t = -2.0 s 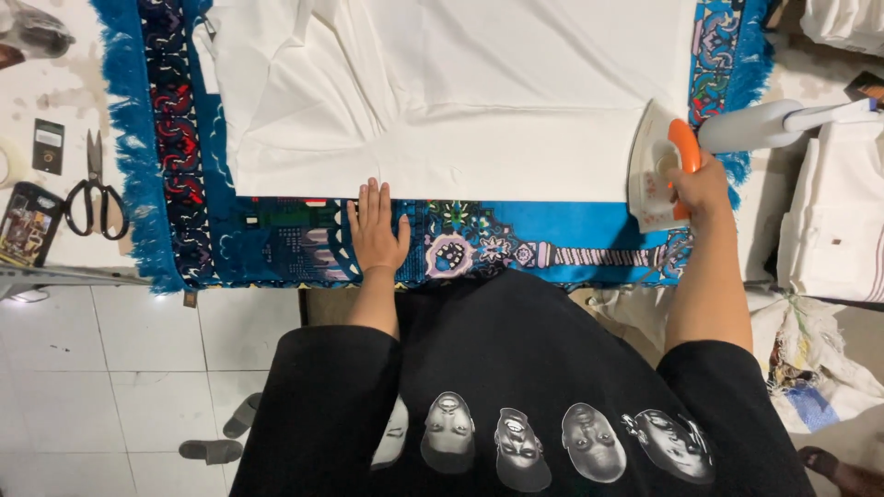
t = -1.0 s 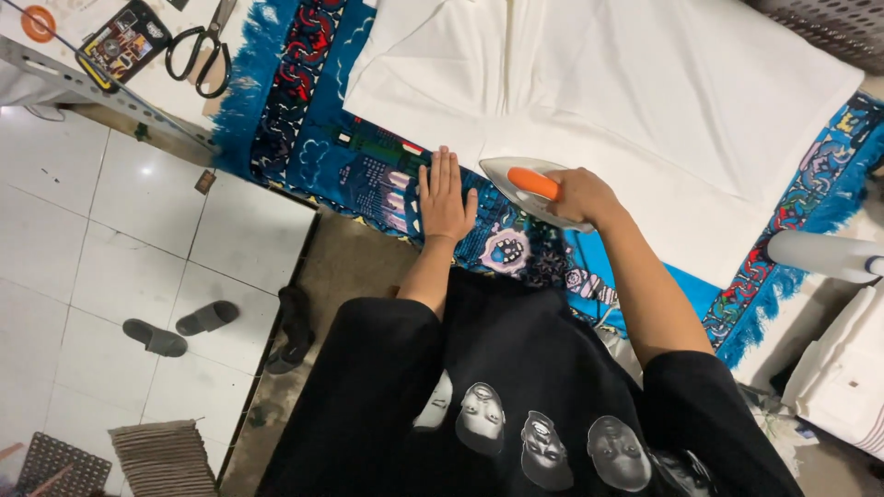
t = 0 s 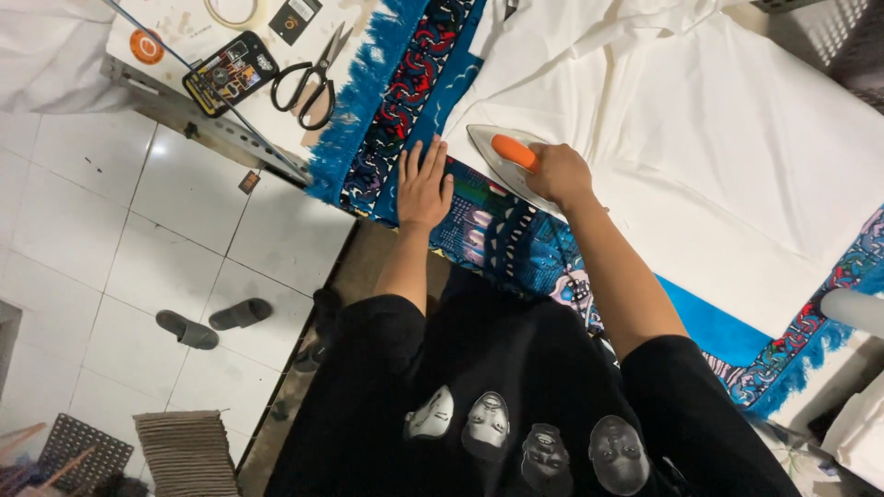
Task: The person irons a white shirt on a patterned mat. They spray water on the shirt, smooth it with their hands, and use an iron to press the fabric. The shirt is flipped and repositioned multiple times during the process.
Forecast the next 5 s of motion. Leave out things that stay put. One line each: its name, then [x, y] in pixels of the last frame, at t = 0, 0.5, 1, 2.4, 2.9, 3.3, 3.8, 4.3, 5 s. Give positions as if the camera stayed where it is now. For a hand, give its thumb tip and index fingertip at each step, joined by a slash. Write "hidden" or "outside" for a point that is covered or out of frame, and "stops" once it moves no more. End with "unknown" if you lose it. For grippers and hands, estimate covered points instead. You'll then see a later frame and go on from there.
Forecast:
iron with orange handle: [515, 163] [488, 154] [469, 153] [626, 227] [544, 207] [597, 225] [635, 234] [676, 269] [666, 273]
left hand: [451, 173]/[446, 140] [438, 171]/[416, 142] [428, 174]/[403, 142] [446, 172]/[448, 143] [445, 172]/[443, 141] [447, 173]/[441, 140] [446, 171]/[442, 139] [452, 173]/[448, 141] [574, 247]/[582, 211]
right hand: [527, 178]/[528, 162] [511, 178]/[514, 164] [494, 180]/[496, 163] [620, 245]/[628, 235] [543, 233]/[552, 220] [595, 243]/[606, 240] [627, 242]/[629, 247] [651, 272]/[656, 275] [617, 279]/[629, 266]

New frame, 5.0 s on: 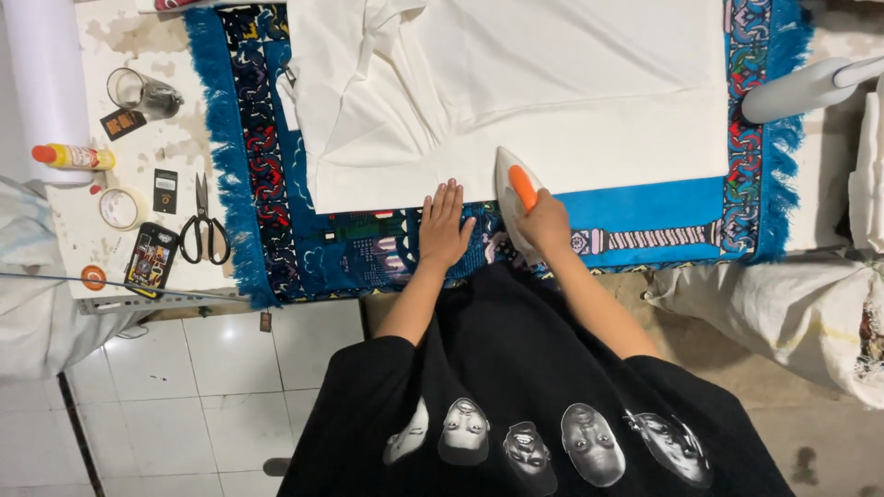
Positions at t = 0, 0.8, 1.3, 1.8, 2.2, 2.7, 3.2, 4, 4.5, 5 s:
iron with orange handle: [517, 197] [741, 208] [854, 166] [815, 217] [835, 206] [813, 190] stops
white shirt: [508, 86] [508, 86] [508, 86] [508, 86] [508, 86] [508, 86] [477, 80] [486, 89] [502, 93] [494, 98]
left hand: [475, 217]/[461, 186] [469, 222]/[450, 189] [435, 252]/[394, 245] [436, 253]/[397, 247] [425, 237]/[395, 240] [357, 188]/[328, 175] [351, 188]/[323, 173] [353, 191]/[322, 177] [356, 193]/[321, 183] [356, 197]/[315, 190]
right hand: [526, 221]/[534, 202] [746, 214]/[757, 214] [840, 173]/outside [777, 221]/[806, 238] [767, 212]/[849, 242] [603, 137]/[625, 116] outside outside [704, 23]/outside [669, 101]/[681, 82]

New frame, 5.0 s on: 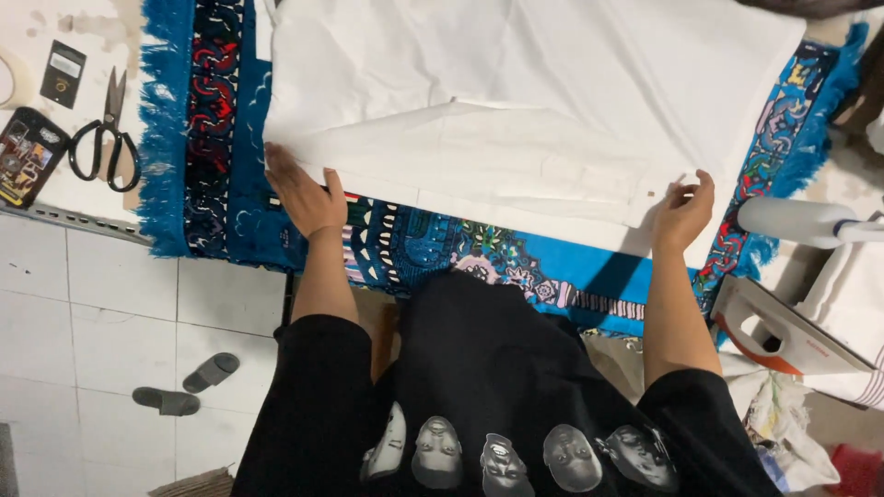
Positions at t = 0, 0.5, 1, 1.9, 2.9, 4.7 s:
white shirt: [514, 110] [514, 119] [519, 127] [508, 188] [530, 176] [537, 177]
left hand: [327, 170]/[279, 148] [280, 173]/[273, 187] [305, 150]/[301, 149] [295, 238]/[281, 235] [296, 207]/[271, 201] outside
right hand: [679, 183]/[699, 171] [682, 269]/[686, 280] [700, 256]/[710, 262] [662, 331]/[679, 336] [643, 290]/[667, 276] [789, 118]/[789, 123]

